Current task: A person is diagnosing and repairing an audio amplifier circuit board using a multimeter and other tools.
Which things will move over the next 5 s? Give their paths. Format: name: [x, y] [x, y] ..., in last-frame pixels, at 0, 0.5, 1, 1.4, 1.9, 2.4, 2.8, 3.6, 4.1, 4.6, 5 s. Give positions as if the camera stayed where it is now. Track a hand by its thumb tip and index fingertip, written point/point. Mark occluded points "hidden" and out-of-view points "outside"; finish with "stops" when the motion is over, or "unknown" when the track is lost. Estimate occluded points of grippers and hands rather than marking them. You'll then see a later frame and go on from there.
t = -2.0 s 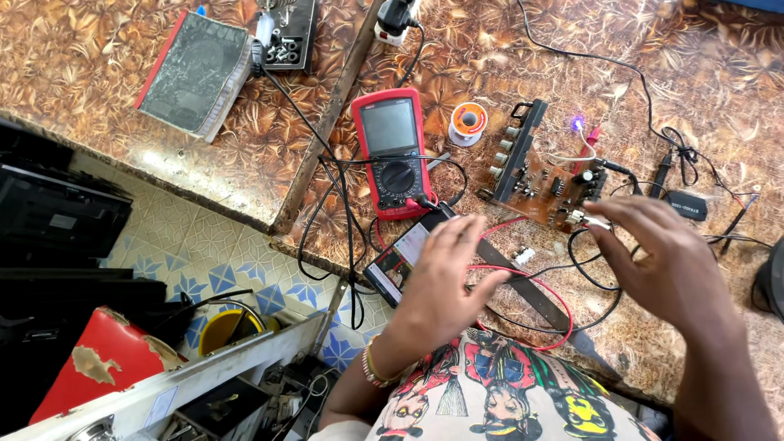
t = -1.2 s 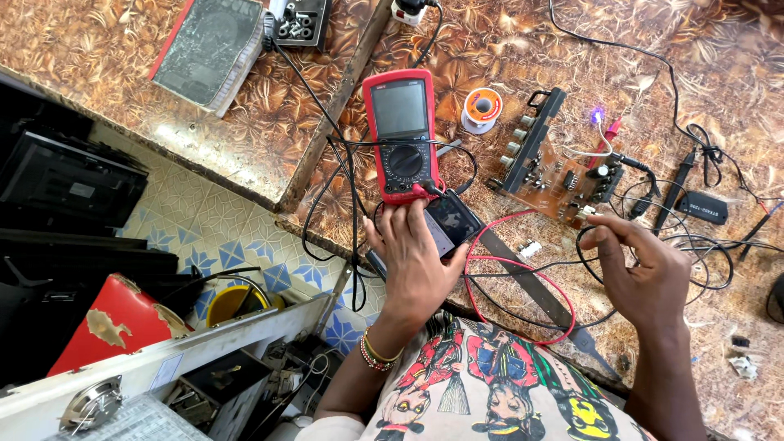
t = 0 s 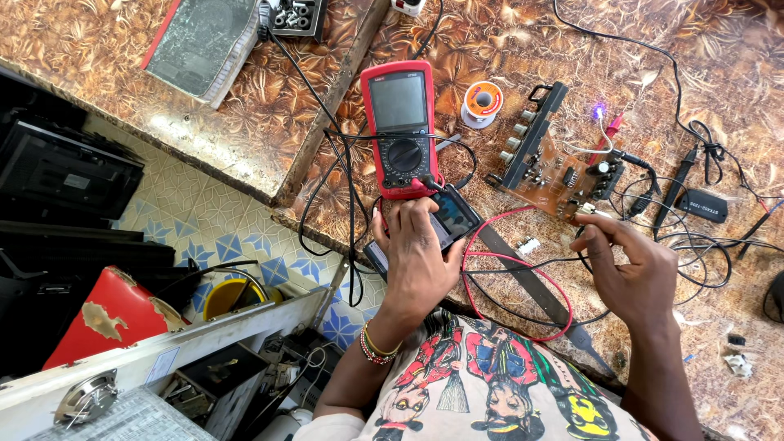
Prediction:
left hand: [462, 242]/[434, 210] [469, 242]/[432, 201] [557, 188]/[526, 127] [564, 201]/[568, 164] [563, 203]/[565, 169] [544, 184]/[547, 127] [538, 187]/[537, 126] [536, 187]/[537, 124] unknown
right hand: [587, 228]/[580, 220] [603, 223]/[595, 213] [635, 201]/[638, 189] [603, 218]/[611, 204] [598, 216]/[603, 204] [656, 188]/[644, 178] [604, 145]/[585, 181] [575, 147]/[573, 178] [570, 149]/[574, 177] stops

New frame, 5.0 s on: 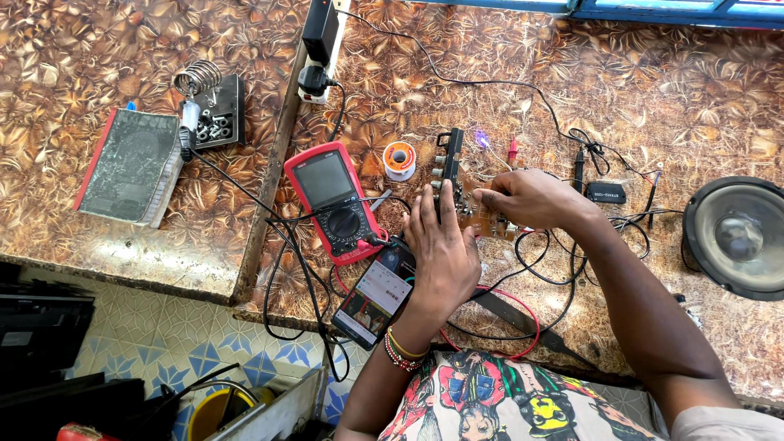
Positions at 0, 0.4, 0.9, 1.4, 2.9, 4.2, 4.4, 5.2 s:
right hand: [479, 191]/[496, 209] [499, 177]/[507, 198] [535, 228]/[540, 220] [528, 237]/[524, 223] [541, 224]/[545, 206] [526, 234]/[532, 217] stops

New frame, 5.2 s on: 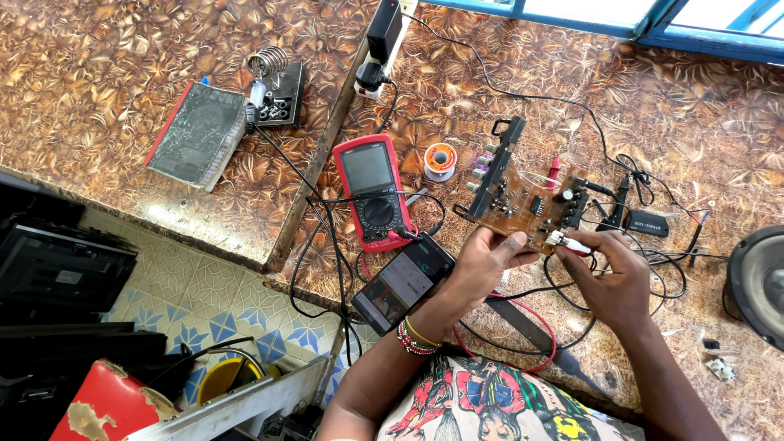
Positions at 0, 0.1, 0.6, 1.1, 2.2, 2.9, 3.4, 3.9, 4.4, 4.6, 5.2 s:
amplifier circuit board with black knob panel: [523, 195] [523, 193] [523, 195] [524, 204] [528, 190] [544, 186] [551, 189] [551, 187] [553, 190] [550, 189] [528, 193]
left hand: [523, 236]/[521, 233] [524, 234]/[523, 232] [522, 241]/[521, 228] [524, 232]/[522, 222] [520, 244]/[522, 245] [531, 249]/[528, 240] [537, 258]/[530, 254] [531, 256]/[528, 252] [532, 259]/[528, 255] [534, 257]/[528, 254] [527, 244]/[525, 240]
right hand: [558, 256]/[569, 239] [560, 251]/[570, 232] [570, 246]/[575, 233] [573, 248]/[579, 235] [572, 250]/[575, 237] [567, 250]/[568, 234] [564, 250]/[566, 235] [565, 251]/[568, 239] [563, 253]/[568, 238] [564, 252]/[567, 237] [568, 257]/[573, 241]

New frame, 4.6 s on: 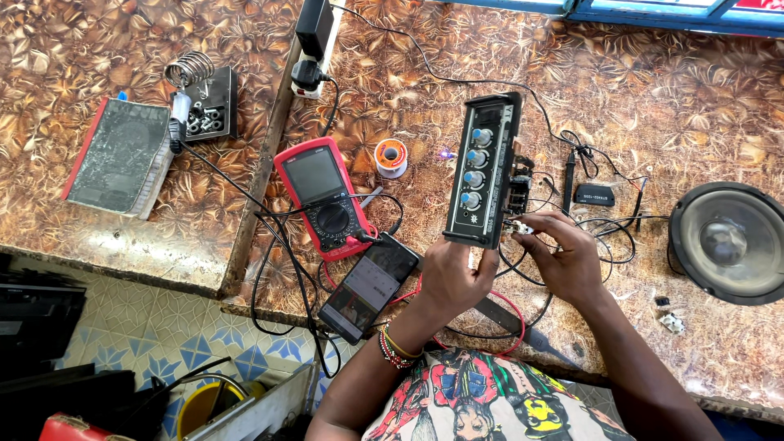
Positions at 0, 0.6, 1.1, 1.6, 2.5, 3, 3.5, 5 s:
amplifier circuit board with black knob panel: [494, 175] [473, 182] [474, 192] [473, 189] [471, 182] [474, 176] [477, 175] [493, 172]
left hand: [487, 245]/[481, 242] [477, 233]/[476, 229] [477, 233]/[480, 224] [475, 226]/[478, 219] [474, 232]/[475, 223] [474, 233]/[475, 222] [477, 234]/[475, 219] [478, 235]/[480, 217]
right hand: [516, 235]/[517, 220] [519, 239]/[523, 223] [528, 240]/[532, 230] [528, 237]/[535, 224] [522, 236]/[521, 222] [523, 237]/[526, 222] [523, 237]/[527, 223] [523, 239]/[520, 223]

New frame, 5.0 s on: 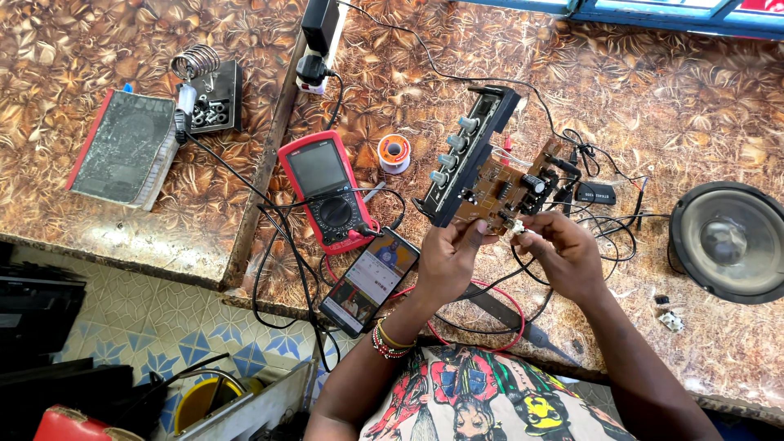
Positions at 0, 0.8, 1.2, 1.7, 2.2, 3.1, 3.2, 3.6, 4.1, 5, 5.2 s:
amplifier circuit board with black knob panel: [495, 170] [493, 171] [491, 170] [492, 170] [493, 171] [485, 173] [483, 171] [474, 192] [479, 203] [514, 209] [511, 209]
left hand: [479, 232]/[481, 214] [479, 231]/[483, 214] [479, 231]/[483, 216] [480, 229]/[484, 214] [478, 233]/[481, 219] [478, 232]/[480, 212] [477, 232]/[480, 217] [491, 233]/[488, 226] [497, 240]/[494, 219] [486, 222]/[455, 183] [481, 221]/[450, 184]
right hand: [523, 237]/[521, 221] [528, 239]/[524, 222] [525, 238]/[526, 221] [526, 238]/[525, 221] [527, 238]/[527, 221] [522, 237]/[527, 220] [510, 249]/[535, 216] [505, 243]/[522, 211] [525, 236]/[536, 208] [583, 218]/[581, 185] [576, 224]/[573, 202]

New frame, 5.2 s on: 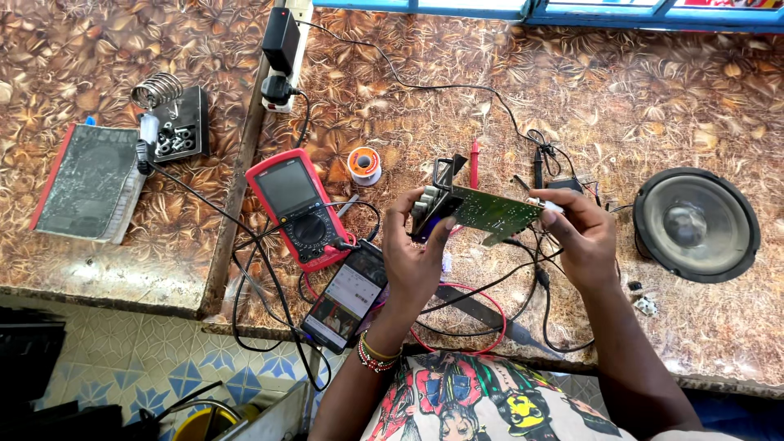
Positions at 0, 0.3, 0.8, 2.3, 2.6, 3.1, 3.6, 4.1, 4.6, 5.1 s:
left hand: [450, 223]/[418, 190] [450, 218]/[418, 191] [452, 217]/[421, 195] [420, 212]/[424, 186] [387, 209]/[416, 187] [419, 212]/[439, 192] [419, 215]/[441, 197] [419, 214]/[442, 196] [455, 224]/[435, 188] [506, 243]/[420, 176]
right hand: [545, 218]/[541, 197] [541, 212]/[533, 199] [544, 208]/[537, 196] [552, 198]/[544, 189] [557, 195]/[548, 190] [556, 192]/[550, 194] [556, 193]/[549, 195] [555, 192]/[548, 194] [554, 195]/[546, 195] [542, 209]/[538, 201]

